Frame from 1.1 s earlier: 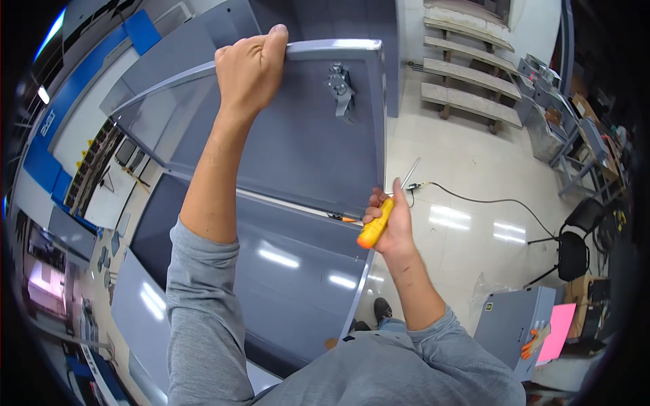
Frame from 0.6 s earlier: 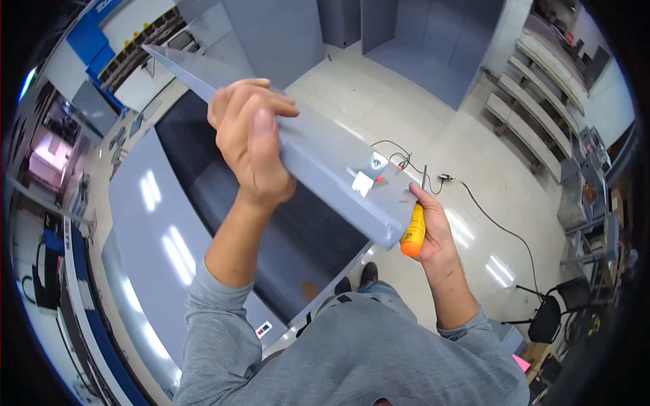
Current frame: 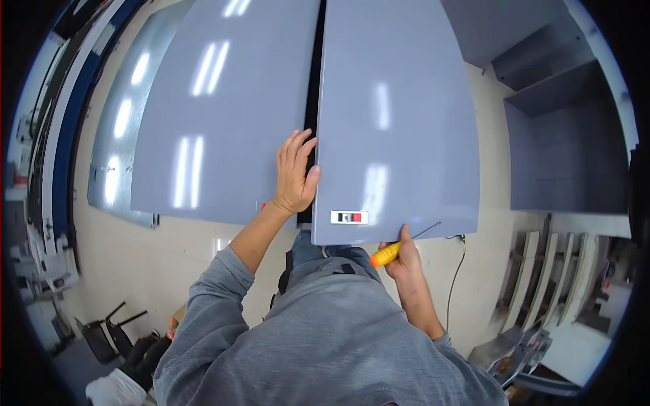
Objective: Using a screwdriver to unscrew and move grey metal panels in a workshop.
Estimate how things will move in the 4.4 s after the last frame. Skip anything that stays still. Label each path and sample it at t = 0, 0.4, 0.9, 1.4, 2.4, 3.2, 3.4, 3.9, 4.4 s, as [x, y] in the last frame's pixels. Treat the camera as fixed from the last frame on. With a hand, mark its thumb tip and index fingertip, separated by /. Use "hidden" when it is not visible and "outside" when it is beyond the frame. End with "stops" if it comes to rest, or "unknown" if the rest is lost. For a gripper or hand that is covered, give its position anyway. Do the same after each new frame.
yellow-handled screwdriver: [397, 248] [384, 237] [382, 237] [416, 245] [357, 208] [310, 180] [309, 176] [290, 167] [296, 167]
grey metal door panel with red latch: [396, 117] [384, 134] [389, 143] [389, 132] stops
grey metal door panel with red latch: [225, 107] [225, 107] [225, 107] [225, 107] [225, 107] [225, 107] [234, 156] [215, 171] [215, 168]
left hand: [318, 170]/[315, 143] [289, 208]/[283, 193] [309, 206]/[296, 166] [319, 212]/[305, 160] [292, 223]/[282, 224] [279, 204]/[271, 212] [285, 259]/[274, 265] [320, 190]/[313, 185] [323, 187]/[316, 188]
right hand: [406, 224]/[394, 225] [385, 217]/[378, 221] [376, 219]/[370, 226] [404, 236]/[401, 243] [344, 210]/[345, 213] [288, 174]/[299, 185] [287, 171]/[300, 180] [264, 171]/[282, 182] [273, 172]/[285, 178]

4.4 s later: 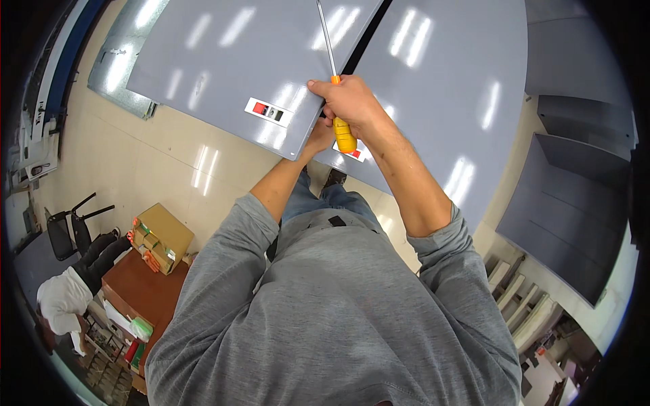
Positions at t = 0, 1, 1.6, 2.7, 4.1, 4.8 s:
yellow-handled screwdriver: [337, 89] [340, 99] [341, 110] [389, 152] [404, 170] [381, 156]
grey metal door panel with red latch: [244, 56] [253, 52] [255, 52] [261, 46] stops
left hand: [347, 125]/[337, 124] [336, 121]/[332, 122] [293, 188]/[285, 184] [285, 129]/[274, 124] [264, 85]/[244, 72] [296, 131]/[273, 87]
right hand: [309, 85]/[319, 96] [316, 93]/[324, 104] [317, 103]/[330, 114] [373, 150]/[379, 160] [390, 162]/[389, 174] [365, 153]/[367, 163]

